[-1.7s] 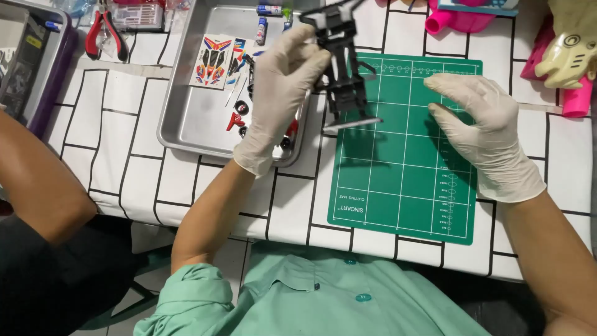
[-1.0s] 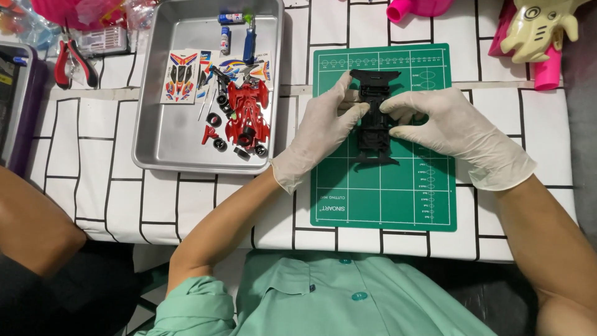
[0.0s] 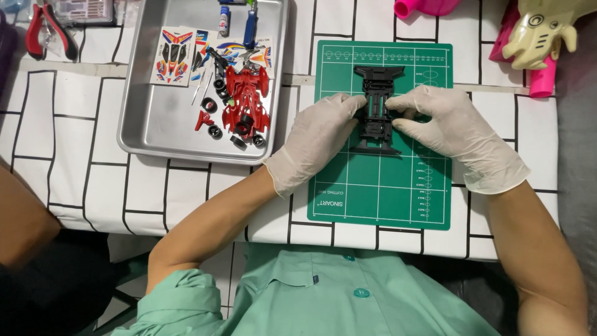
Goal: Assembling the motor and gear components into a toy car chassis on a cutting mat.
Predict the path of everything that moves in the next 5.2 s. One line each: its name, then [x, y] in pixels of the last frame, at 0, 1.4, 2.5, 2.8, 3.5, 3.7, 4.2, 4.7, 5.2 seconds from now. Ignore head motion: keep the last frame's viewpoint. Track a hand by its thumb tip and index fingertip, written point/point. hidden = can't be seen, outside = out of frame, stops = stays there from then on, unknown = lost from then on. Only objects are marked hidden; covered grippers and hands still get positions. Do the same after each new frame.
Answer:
small metal contact piece: hidden hidden hidden [285, 66] [382, 114] [383, 113] [378, 118] stops
left hand: [350, 119]/[363, 103] [239, 80]/[248, 69] [235, 56]/[235, 61] [272, 57]/[273, 69] [374, 111]/[382, 114] [374, 110]/[385, 108] [366, 160]/[369, 108] stops
right hand: [394, 124]/[387, 104] [400, 111]/[393, 99] [401, 112]/[392, 99] [402, 105]/[397, 94] [386, 118]/[395, 98] [387, 110]/[393, 100] [382, 119]/[381, 113] [382, 118]/[377, 115] [380, 118]/[376, 116]

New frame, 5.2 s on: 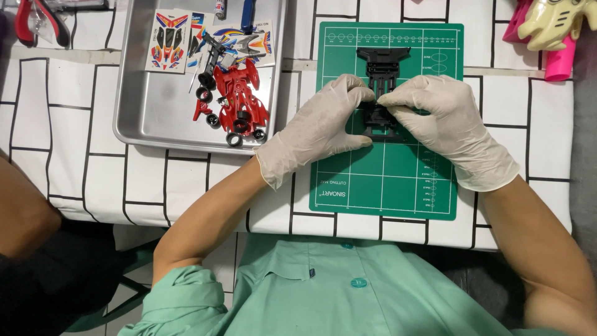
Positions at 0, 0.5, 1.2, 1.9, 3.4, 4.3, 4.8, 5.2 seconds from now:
left hand: [370, 144]/[370, 94] [366, 139]/[372, 98] [367, 139]/[373, 99] [369, 144]/[370, 95] [372, 145]/[371, 91] [239, 45]/[254, 38] [243, 54]/[255, 49] [244, 38]/[249, 32]
right hand: [386, 104]/[381, 102] [385, 100]/[378, 104] [387, 97]/[378, 102] [389, 102]/[381, 93] [416, 94]/[389, 83] [419, 79]/[402, 71] [418, 79]/[401, 73] [426, 74]/[409, 66]

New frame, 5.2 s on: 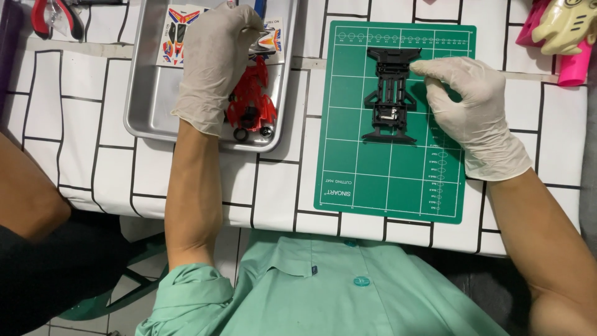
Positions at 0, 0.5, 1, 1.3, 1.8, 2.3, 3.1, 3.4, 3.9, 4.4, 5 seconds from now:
left hand: [253, 36]/[259, 30] [367, 65]/[376, 56] [385, 71]/[388, 54] [380, 91]/[377, 46] [379, 92]/[379, 61] [381, 93]/[382, 63] [380, 93]/[382, 63] [380, 92]/[382, 64] [383, 88]/[382, 60] [306, 25]/[303, 17] [237, 35]/[242, 35]
right hand: [434, 76]/[417, 68] [410, 70]/[413, 58] [395, 70]/[401, 58] [400, 56]/[397, 57] [393, 61]/[386, 61] [398, 66]/[385, 64] [400, 66]/[391, 57] [400, 63]/[393, 53] [404, 64]/[397, 50] [418, 61]/[407, 50] [427, 57]/[415, 49]

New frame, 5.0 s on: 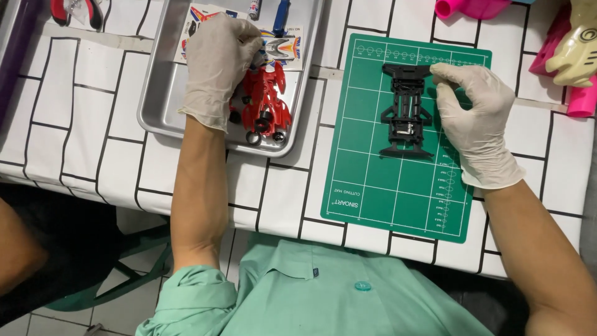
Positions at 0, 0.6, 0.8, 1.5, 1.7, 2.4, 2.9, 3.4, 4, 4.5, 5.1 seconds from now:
left hand: [257, 39]/[262, 40] [253, 38]/[260, 40] [256, 26]/[254, 23] [392, 90]/[395, 94] [405, 102]/[403, 111] [412, 113]/[408, 102] [411, 114]/[409, 102] [391, 162]/[400, 88] [386, 159]/[399, 76] stops
right hand: [444, 78]/[434, 69] [442, 81]/[433, 71] [446, 80]/[437, 70] [415, 110]/[427, 103] [397, 121]/[413, 108] [408, 108]/[415, 94] [408, 111]/[411, 91] [408, 122]/[400, 92] [410, 118]/[402, 84] [409, 112]/[401, 82] [406, 125]/[401, 78]

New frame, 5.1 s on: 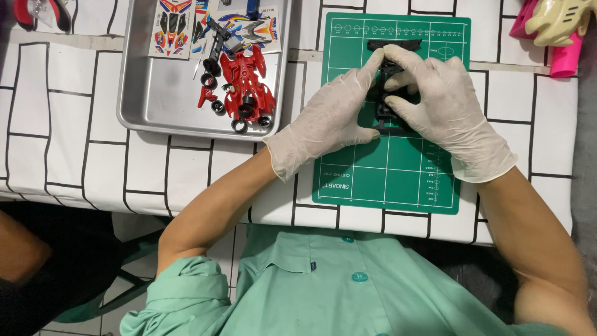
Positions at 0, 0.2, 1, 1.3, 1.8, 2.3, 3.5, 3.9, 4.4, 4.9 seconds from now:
small silver motor with blue end: [233, 44] [233, 44] [233, 44] [233, 44] [233, 44] [233, 44] hidden hidden hidden [316, 37]
left hand: [374, 139]/[382, 48] [376, 139]/[380, 50] [379, 138]/[377, 48] [379, 137]/[380, 44] [377, 138]/[375, 48] [378, 137]/[375, 48] [232, 47]/[244, 38] [229, 44]/[237, 27] [233, 21]/[218, 22] [301, 30]/[332, 5]
right hand: [391, 100]/[382, 51] [392, 96]/[381, 50] [397, 91]/[388, 45] [395, 93]/[381, 48] [413, 79]/[404, 34] [411, 85]/[400, 44] [440, 53]/[430, 35] [441, 54]/[432, 37] [442, 52]/[431, 36] [443, 59]/[430, 45]

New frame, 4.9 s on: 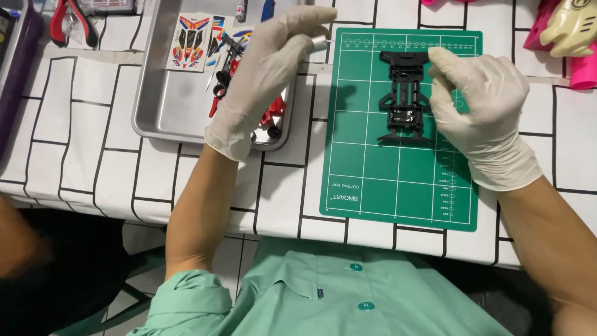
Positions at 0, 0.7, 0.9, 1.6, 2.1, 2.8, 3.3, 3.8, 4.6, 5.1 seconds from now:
small silver motor with blue end: [318, 44] [401, 90] [398, 93] [449, 53] [450, 52] [447, 55] [445, 55] [440, 57] [440, 62] [439, 74]
red toy car body shell: [271, 114] [271, 114] [271, 114] [257, 89] [226, 68] [186, 74] stops
left hand: [304, 39]/[335, 15] [396, 99]/[408, 70] [398, 105]/[405, 73] [261, 73]/[257, 56] [222, 47]/[236, 44] [183, 38]/[205, 36] [250, 76]/[247, 73] [248, 73]/[250, 68] [403, 93]/[407, 81] [391, 86]/[394, 69]
right hand: [450, 68]/[435, 52] [385, 106]/[408, 83] [391, 100]/[406, 81] [452, 64]/[447, 40] [454, 63]/[444, 45] [452, 64]/[444, 44] [444, 61]/[445, 41] [440, 67]/[441, 42] [442, 65]/[446, 52] [426, 89]/[436, 59]

